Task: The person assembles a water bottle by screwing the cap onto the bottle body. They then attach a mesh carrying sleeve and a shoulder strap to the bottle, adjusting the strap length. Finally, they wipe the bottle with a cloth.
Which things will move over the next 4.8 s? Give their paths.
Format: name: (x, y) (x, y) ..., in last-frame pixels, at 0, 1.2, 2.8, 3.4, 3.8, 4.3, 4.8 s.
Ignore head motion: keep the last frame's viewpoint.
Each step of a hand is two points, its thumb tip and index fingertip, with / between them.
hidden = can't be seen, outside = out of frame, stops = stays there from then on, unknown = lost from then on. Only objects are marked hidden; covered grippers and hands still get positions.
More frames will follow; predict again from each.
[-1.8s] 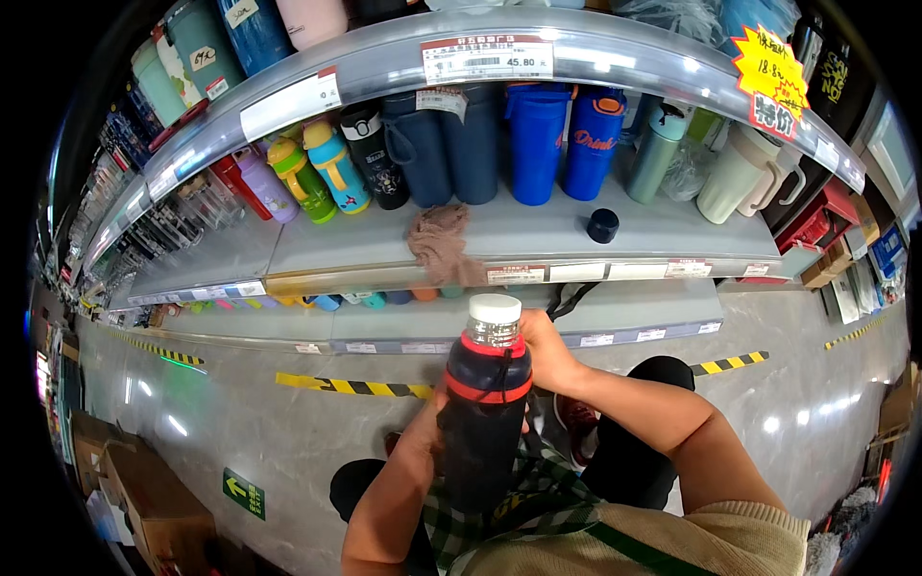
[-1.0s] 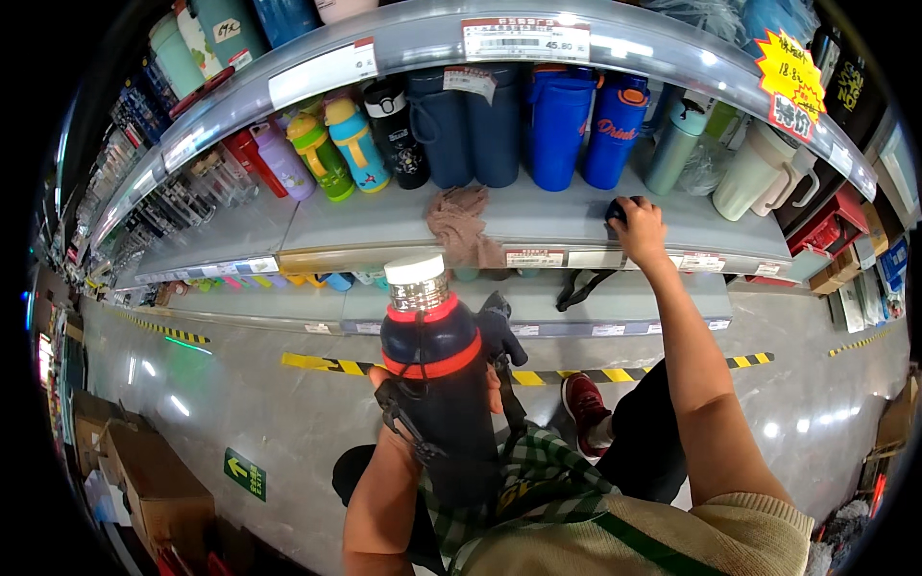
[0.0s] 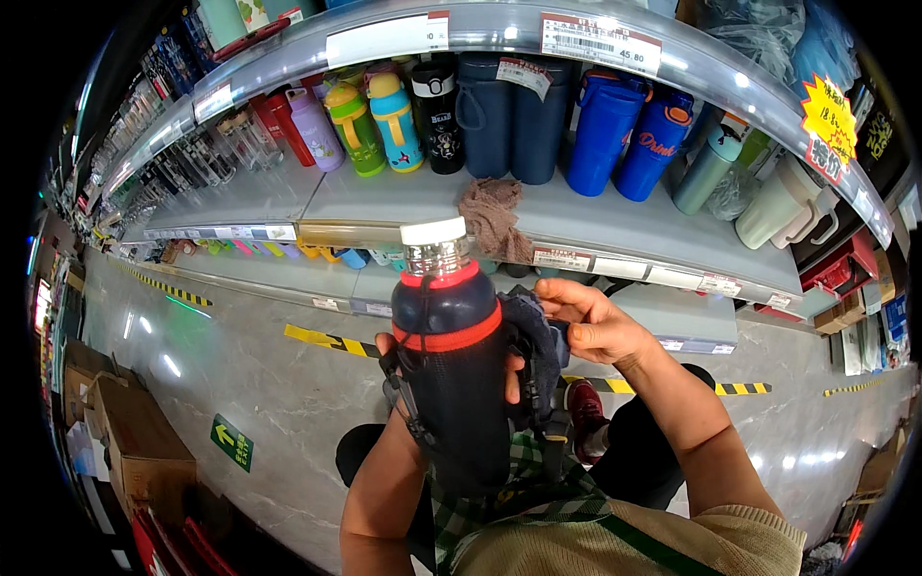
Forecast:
navy water bottle with red star: (454, 360) (462, 355) (525, 389) (522, 388) stops
navy bottle cap: hidden (538, 288) (583, 306) (581, 307) (577, 306) (578, 311) (569, 308)
black mesh sleeve with red trim and strap: (458, 403) (468, 397) (511, 412) (508, 411) stops
left hand: (363, 329)/(491, 315) (374, 332)/(512, 330) (531, 392)/(538, 334) (531, 393)/(534, 334) (532, 392)/(532, 330) (533, 394)/(529, 328) (527, 391)/(524, 327)
right hand: (572, 335)/(530, 287) (556, 331)/(569, 281) (592, 340)/(577, 245) (598, 346)/(569, 256) (626, 323)/(575, 244) (601, 327)/(575, 263) (590, 327)/(567, 264)

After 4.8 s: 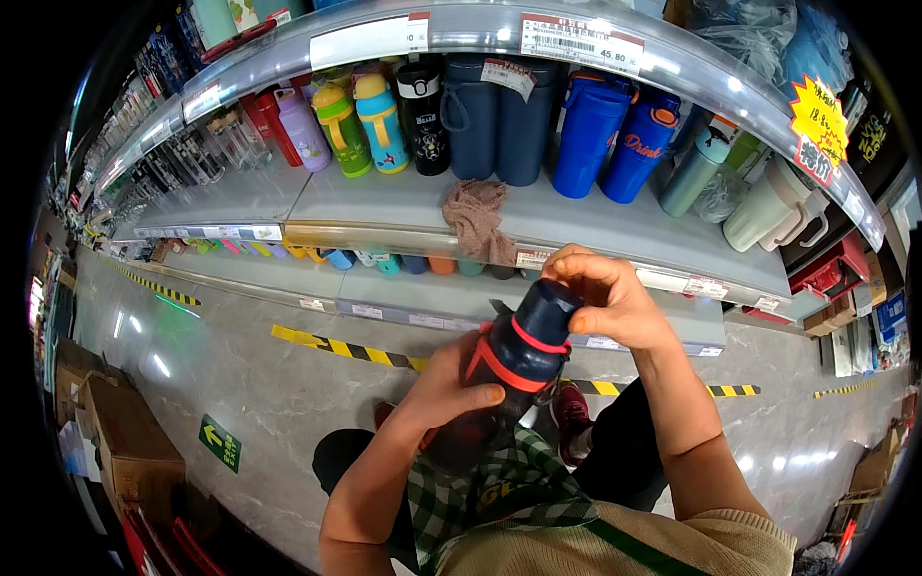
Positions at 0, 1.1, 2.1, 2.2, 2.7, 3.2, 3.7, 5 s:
navy water bottle with red star: (498, 386) (447, 371) (417, 322) (401, 321) (422, 301) (387, 315) (406, 313) (443, 282)
navy bottle cap: (547, 310) (438, 268) (364, 225) (326, 239) (366, 267) (296, 279) (307, 259) (367, 200)
black mesh sleeve with red trim and strap: (484, 412) (451, 412) (428, 344) (417, 340) (433, 310) (403, 322) (423, 327) (463, 306)
dark gray cloth: hidden (496, 319) (486, 349) (497, 339) (474, 334) (473, 322) (477, 398) (466, 411)
left hand: (507, 392)/(506, 328) (371, 369)/(491, 343) (378, 287)/(407, 269) (341, 288)/(384, 272) (436, 299)/(402, 295) (360, 295)/(349, 283) (361, 295)/(357, 279) (366, 306)/(319, 268)
right hand: (570, 328)/(549, 265) (524, 398)/(478, 382) (493, 410)/(478, 357) (506, 363)/(494, 341) (464, 369)/(464, 334) (484, 372)/(471, 358) (494, 309)/(455, 340) (511, 300)/(465, 322)

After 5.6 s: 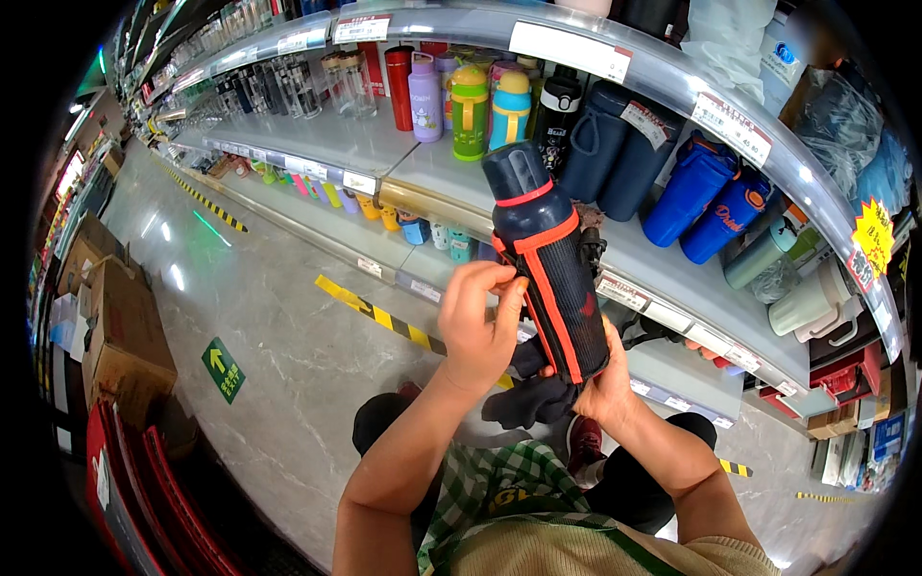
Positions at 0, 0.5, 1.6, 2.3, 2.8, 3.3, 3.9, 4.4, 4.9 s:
navy water bottle with red star: (550, 274) (551, 272) (540, 273) (627, 309) (622, 300) (649, 288) (691, 290) (663, 305) (648, 310)
navy bottle cap: (516, 171) (505, 179) (567, 204) (693, 272) (715, 272) (729, 276) (736, 285) (741, 292) (726, 292)
black mesh sleeve with red trim and strap: (559, 300) (564, 293) (532, 296) (611, 319) (610, 304) (569, 293) (492, 287) (425, 255) (422, 249)
dark gray cloth: (529, 397) (546, 373) (598, 335) (640, 345) (632, 340) (658, 332) (675, 328) (662, 342) (654, 347)
left hand: (524, 285)/(506, 265) (509, 274)/(510, 279) (547, 331)/(511, 271) (583, 350)/(565, 291) (541, 303)/(552, 292) (501, 286)/(511, 279) (412, 281)/(440, 258) (399, 278)/(445, 263) (404, 279)/(450, 267)
right hand: (603, 314)/(556, 317) (616, 307)/(562, 310) (618, 302)/(602, 293) (684, 273)/(676, 267) (715, 268)/(699, 264) (729, 272)/(710, 261) (765, 288)/(747, 280) (744, 284)/(725, 280) (730, 283)/(712, 279)

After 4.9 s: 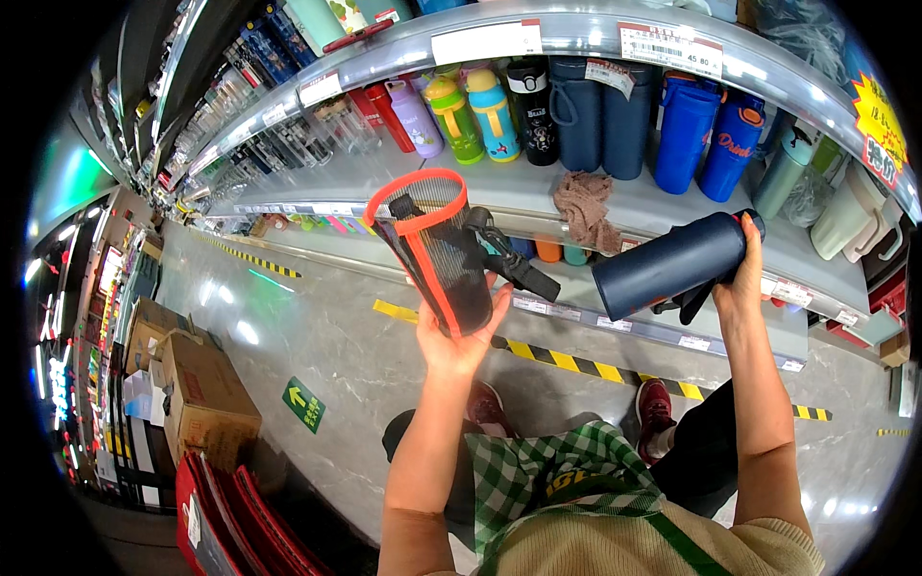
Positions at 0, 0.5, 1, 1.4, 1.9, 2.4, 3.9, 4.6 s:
navy water bottle with red star: (674, 264) (671, 266) (671, 266) (669, 269) (666, 273) (665, 272) (654, 272) (742, 256)
navy bottle cap: (751, 226) (747, 227) (748, 228) (747, 230) (743, 227) (742, 225) (727, 214) (822, 234)
black mesh sleeve with red trim and strap: (438, 259) (440, 256) (428, 273) (444, 418) (568, 389) (575, 383) (571, 393) (437, 181)
dark gray cloth: (689, 301) (685, 303) (684, 304) (690, 307) (689, 307) (686, 305) (672, 216) (737, 294)
left hand: (428, 290)/(468, 269) (431, 290)/(466, 267) (429, 292)/(472, 269) (429, 334)/(507, 302) (516, 343)/(530, 291) (539, 352)/(534, 296) (535, 341)/(555, 309) (375, 190)/(391, 192)
right hand: (750, 215)/(734, 215) (743, 215)/(726, 218) (744, 216)/(726, 218) (742, 219)/(726, 218) (737, 219)/(726, 215) (736, 220)/(724, 216) (722, 217)/(712, 209) (823, 230)/(811, 222)

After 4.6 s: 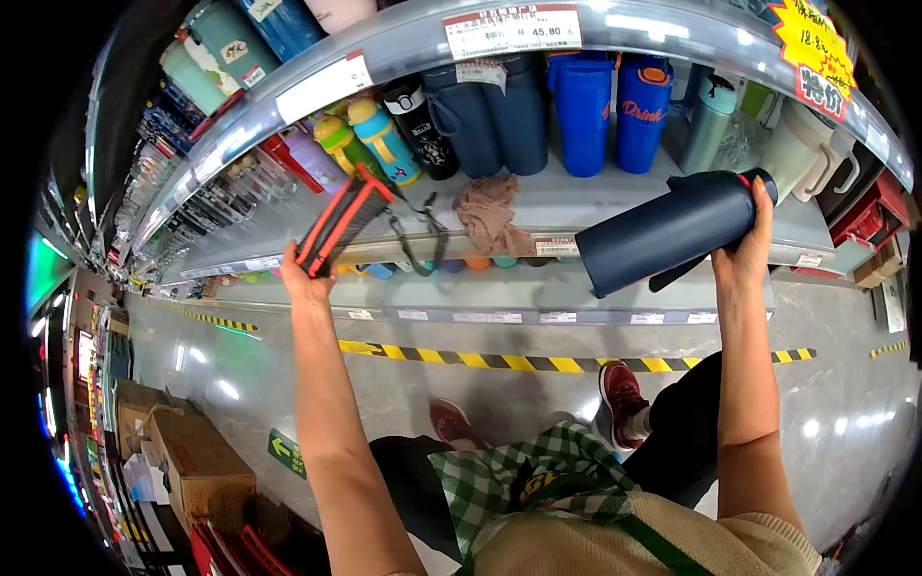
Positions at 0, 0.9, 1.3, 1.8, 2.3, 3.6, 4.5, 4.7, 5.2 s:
navy water bottle with red star: (670, 230) (602, 279) (577, 296) (545, 280) (534, 258) (483, 302) (428, 303) (444, 304) (496, 319)
navy bottle cap: (761, 187) (676, 189) (637, 201) (558, 213) (559, 186) (427, 253) (342, 278) (368, 268) (452, 265)
dark gray cloth: (671, 272) (604, 205) (569, 217) (596, 240) (607, 209) (545, 390) (534, 335) (514, 297) (514, 285)
left hand: (290, 242)/(305, 240) (314, 234)/(282, 253) (438, 276)/(450, 262) (566, 352)/(516, 287) (550, 327)/(493, 275) (501, 341)/(489, 285) (366, 283)/(396, 263) (421, 299)/(426, 272) (500, 324)/(475, 280)
right hand: (762, 183)/(746, 176) (684, 189)/(642, 189) (635, 210)/(609, 203) (600, 269)/(578, 235) (554, 249)/(563, 212) (532, 287)/(501, 252) (494, 293)/(498, 285) (506, 292)/(503, 282) (524, 288)/(508, 264)

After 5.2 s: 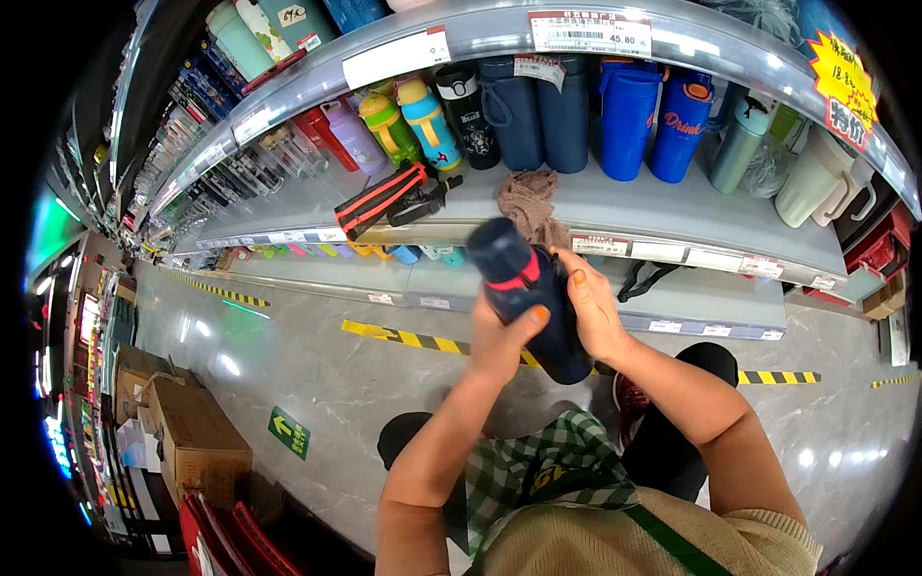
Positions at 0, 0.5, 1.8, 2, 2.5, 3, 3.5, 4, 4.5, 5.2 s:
navy water bottle with red star: (536, 305) (468, 283) (554, 397) (565, 394) (551, 392) (601, 347) (625, 285) (580, 280) (566, 275) (539, 288)
navy bottle cap: (498, 249) (385, 238) (592, 354) (601, 351) (590, 368) (660, 324) (673, 281) (612, 257) (592, 260) (547, 268)
dark gray cloth: (558, 274) (547, 354) (562, 327) (570, 327) (557, 345) (515, 336) (439, 343) (429, 322) (442, 330) (535, 352)
left hand: (541, 310)/(518, 266) (440, 279)/(429, 247) (565, 413)/(573, 350) (580, 408)/(581, 351) (577, 415)/(567, 358) (526, 342)/(506, 333) (444, 300)/(434, 300) (438, 307)/(427, 304) (442, 309)/(434, 307) (538, 347)/(538, 322)
right hand: (569, 275)/(551, 254) (560, 264)/(524, 289) (575, 308)/(563, 308) (588, 308)/(577, 309) (608, 359)/(600, 329) (654, 326)/(660, 303) (658, 280)/(670, 273) (596, 261)/(618, 254) (564, 253)/(585, 232) (527, 376)/(525, 343)

